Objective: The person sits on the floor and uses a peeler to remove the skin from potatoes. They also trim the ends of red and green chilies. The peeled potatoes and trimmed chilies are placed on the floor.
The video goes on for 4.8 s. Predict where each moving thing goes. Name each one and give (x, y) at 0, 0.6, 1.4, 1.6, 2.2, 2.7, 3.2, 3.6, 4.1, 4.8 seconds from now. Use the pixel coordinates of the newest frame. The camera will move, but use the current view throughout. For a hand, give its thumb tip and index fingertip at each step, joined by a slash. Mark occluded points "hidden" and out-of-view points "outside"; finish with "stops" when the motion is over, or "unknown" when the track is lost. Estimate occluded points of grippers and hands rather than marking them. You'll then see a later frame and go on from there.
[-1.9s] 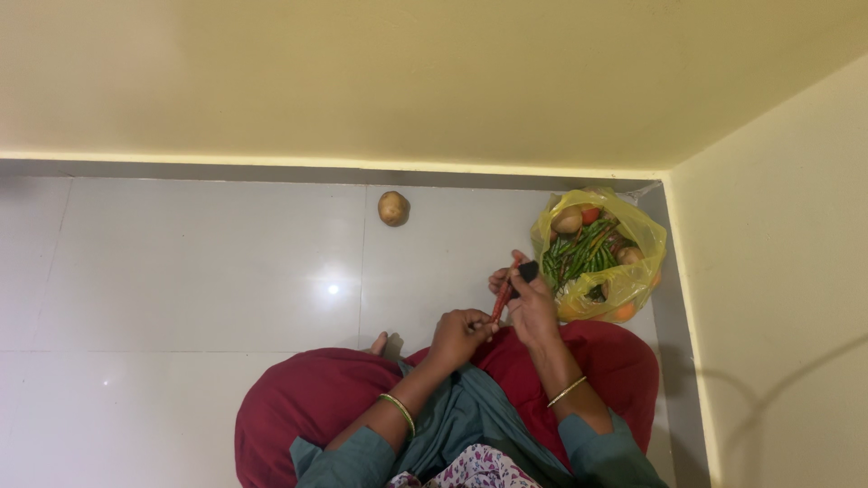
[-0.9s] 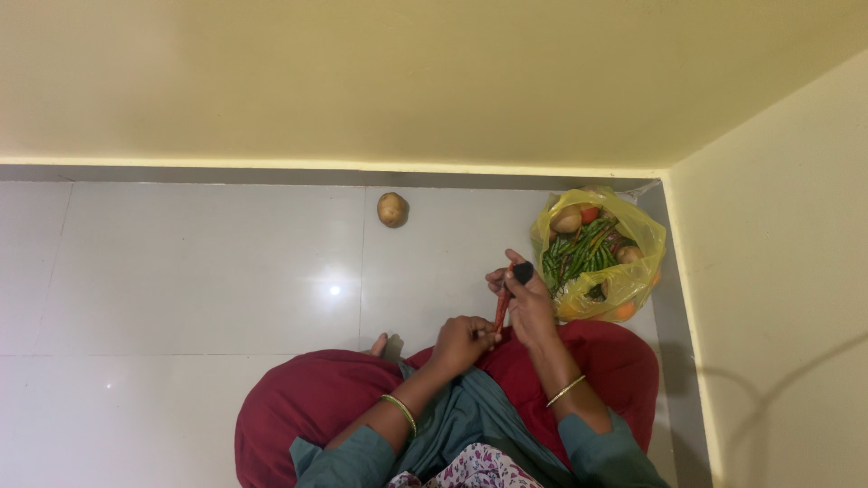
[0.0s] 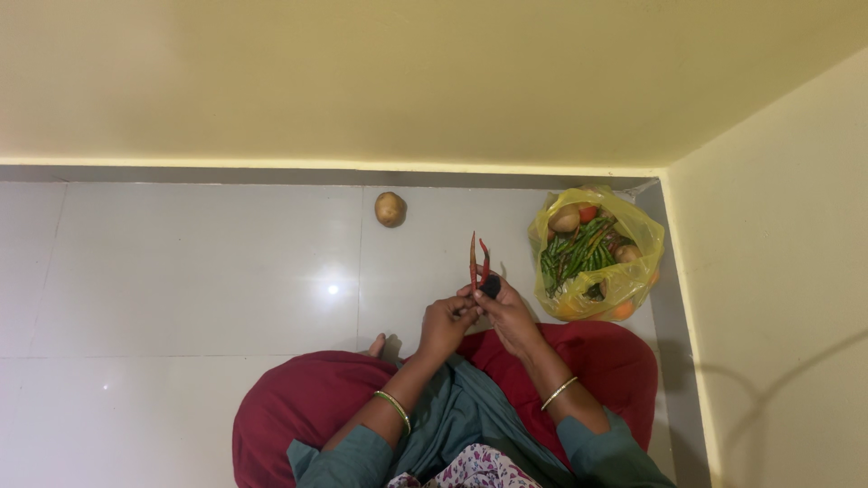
pair of red chilies: (479, 267) (503, 301) (476, 267) (481, 283) (503, 300) (477, 267) (490, 286) (507, 302) (484, 278) (472, 261)
small black cloth-like piece: (491, 286) (521, 273) (491, 286) (495, 284) (520, 273) (491, 286) (503, 279) (530, 270) (551, 266) (490, 283)
left hand: (478, 310)/(478, 308) (498, 340)/(496, 339) (479, 308)/(478, 308) (486, 324)/(483, 327) (496, 336)/(495, 333) (479, 306)/(479, 308) (489, 328)/(490, 325) (495, 340)/(494, 337) (481, 312)/(478, 309) (471, 288)/(465, 287)
right hand: (475, 290)/(470, 270) (504, 270)/(503, 252) (475, 290)/(470, 271) (480, 289)/(476, 267) (504, 270)/(503, 253) (477, 289)/(469, 273) (487, 283)/(483, 261) (514, 267)/(516, 249) (535, 264)/(535, 255) (482, 293)/(477, 278)

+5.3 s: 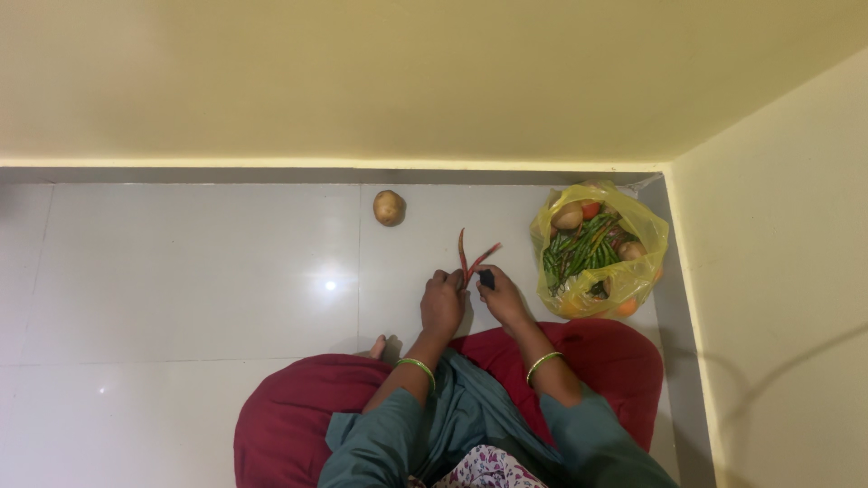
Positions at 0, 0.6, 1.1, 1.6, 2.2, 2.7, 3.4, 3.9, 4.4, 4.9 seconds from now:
small bunch of green chilies: hidden hidden hidden hidden hidden (591, 240) (579, 254) (593, 253) (509, 285) (495, 283)
small black cloth-like piece: (487, 278) (484, 272) (533, 269) hidden hidden hidden (592, 266) (608, 266) (525, 296) (519, 285)
left hand: (464, 294)/(462, 272) (459, 295)/(460, 269) (461, 282)/(450, 257) (438, 295)/(434, 271) (448, 291)/(446, 272) (449, 289)/(446, 270) (464, 295)/(467, 285) (464, 294)/(466, 284) (481, 300)/(484, 286) (483, 306)/(490, 317)
right hand: (477, 285)/(473, 272) (476, 278)/(472, 263) (523, 254)/(523, 268) (580, 250)/(592, 244) (566, 250)/(590, 246) (577, 245)/(596, 241) (579, 254)/(597, 252) (589, 252)/(603, 250) (508, 283)/(513, 279) (499, 277)/(500, 257)

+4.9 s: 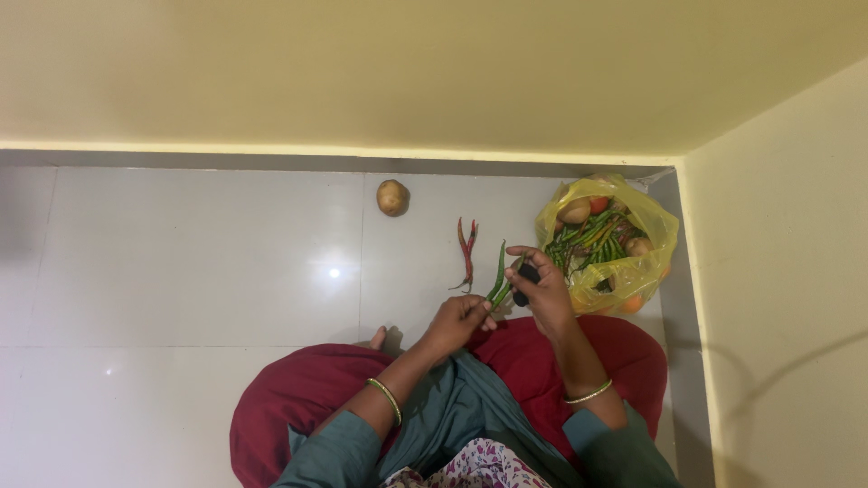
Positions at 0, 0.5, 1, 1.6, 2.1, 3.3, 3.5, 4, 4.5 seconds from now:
small bunch of green chilies: (502, 279) (498, 274) (472, 257) (476, 259) (472, 256) (478, 258) (479, 258) (484, 275) (493, 286)
small black cloth-like piece: (526, 282) (523, 275) (484, 274) (491, 270) (482, 275) (480, 280) (482, 280) (492, 279) (500, 274)
left hand: (488, 302)/(495, 313) (484, 300)/(492, 314) (469, 282)/(476, 299) (475, 291)/(481, 298) (471, 289)/(478, 294) (476, 294)/(474, 302) (475, 296)/(475, 302) (481, 311)/(483, 315) (487, 320)/(488, 329)
right hand: (506, 273)/(508, 253) (521, 259)/(522, 249) (483, 281)/(468, 275) (484, 281)/(491, 269) (483, 279)/(482, 280) (478, 287)/(488, 266) (478, 286)/(488, 265) (489, 279)/(500, 259) (498, 273)/(507, 254)

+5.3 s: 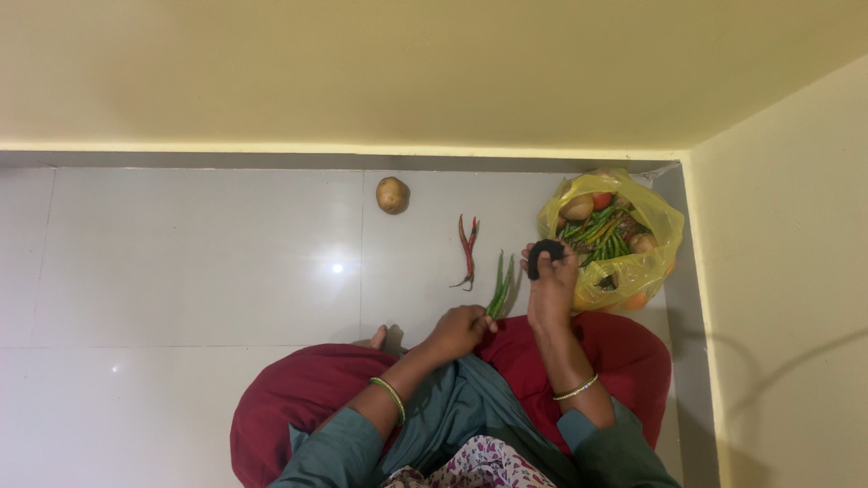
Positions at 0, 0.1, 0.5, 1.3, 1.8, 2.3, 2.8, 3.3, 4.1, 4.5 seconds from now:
small bunch of green chilies: (502, 287) (495, 278) (469, 254) (496, 273) (512, 291) (484, 269) (478, 259) (500, 280) (479, 259) (479, 257)
small black cloth-like piece: (544, 255) (543, 255) (488, 275) (511, 275) (539, 263) (510, 269) (481, 284) (508, 271) (513, 271) (489, 279)
left hand: (488, 318)/(492, 327) (484, 311)/(488, 320) (469, 288)/(473, 296) (485, 305)/(487, 313) (493, 320)/(494, 329) (479, 301)/(480, 307) (474, 297)/(474, 295) (487, 310)/(484, 317) (475, 292)/(478, 297) (478, 297)/(476, 302)
right hand: (542, 252)/(550, 241) (542, 252)/(551, 242) (488, 272)/(490, 253) (500, 269)/(511, 247) (531, 255)/(544, 238) (498, 264)/(513, 238) (475, 287)/(488, 249) (497, 269)/(515, 237) (507, 259)/(516, 239) (480, 279)/(490, 247)

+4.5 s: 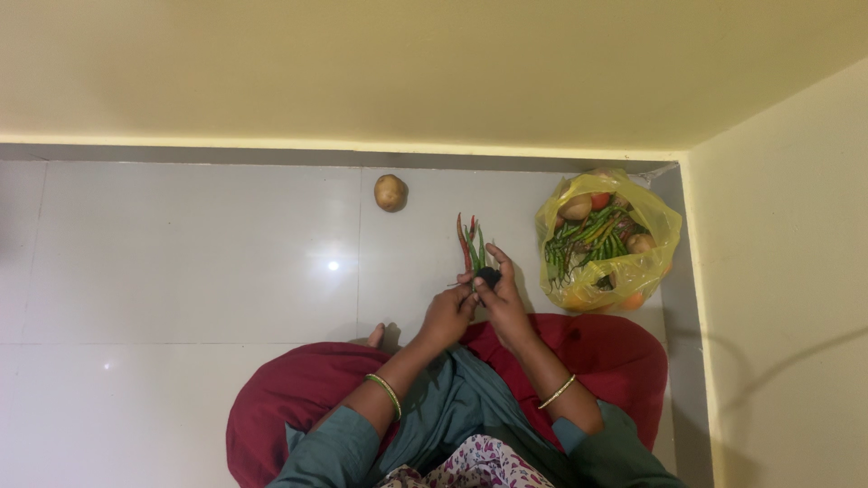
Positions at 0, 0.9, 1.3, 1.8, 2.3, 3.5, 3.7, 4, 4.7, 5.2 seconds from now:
small bunch of green chilies: (477, 256) (508, 288) (479, 259) (481, 263) (495, 281) (474, 254) (476, 256) (483, 269) (501, 287) (506, 289)
small black cloth-like piece: (487, 278) (538, 259) (521, 268) (488, 281) (508, 270) (491, 274) (485, 279) (494, 273) (517, 263) (564, 257)
left hand: (476, 296)/(474, 301) (491, 317)/(492, 326) (475, 292)/(477, 300) (476, 303)/(482, 294) (486, 317)/(486, 323) (473, 288)/(476, 298) (474, 295)/(477, 303) (481, 305)/(484, 315) (486, 320)/(487, 329) (485, 320)/(489, 327)
right hand: (478, 278)/(488, 246) (533, 253)/(546, 234) (514, 259)/(528, 238) (474, 282)/(494, 247) (494, 269)/(513, 244) (478, 276)/(494, 247) (474, 280)/(487, 248) (482, 277)/(496, 248) (504, 261)/(517, 240) (556, 249)/(565, 240)

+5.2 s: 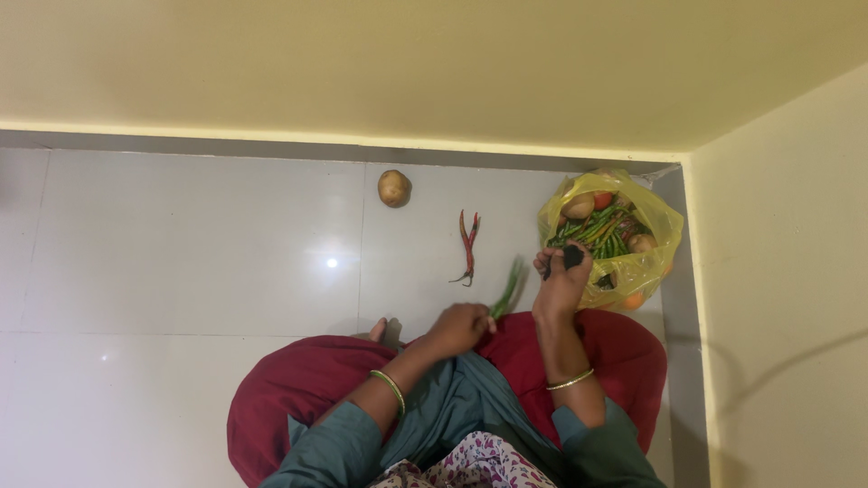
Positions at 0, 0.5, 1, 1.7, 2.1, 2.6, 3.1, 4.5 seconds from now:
small bunch of green chilies: (509, 289) (482, 256) (494, 249) (482, 247) stops
small black cloth-like piece: (567, 258) (494, 279) (504, 260) (489, 258) (489, 258) (565, 250) hidden hidden
left hand: (487, 319)/(491, 326) (474, 295)/(473, 302) (472, 288)/(466, 271) (475, 290)/(472, 279) stops
right hand: (559, 250)/(568, 240) (472, 278)/(484, 277) (487, 260)/(499, 260) (479, 260)/(493, 249) (484, 261)/(489, 248) (543, 238)/(552, 251) (567, 236)/(556, 214) (545, 214)/(543, 201)

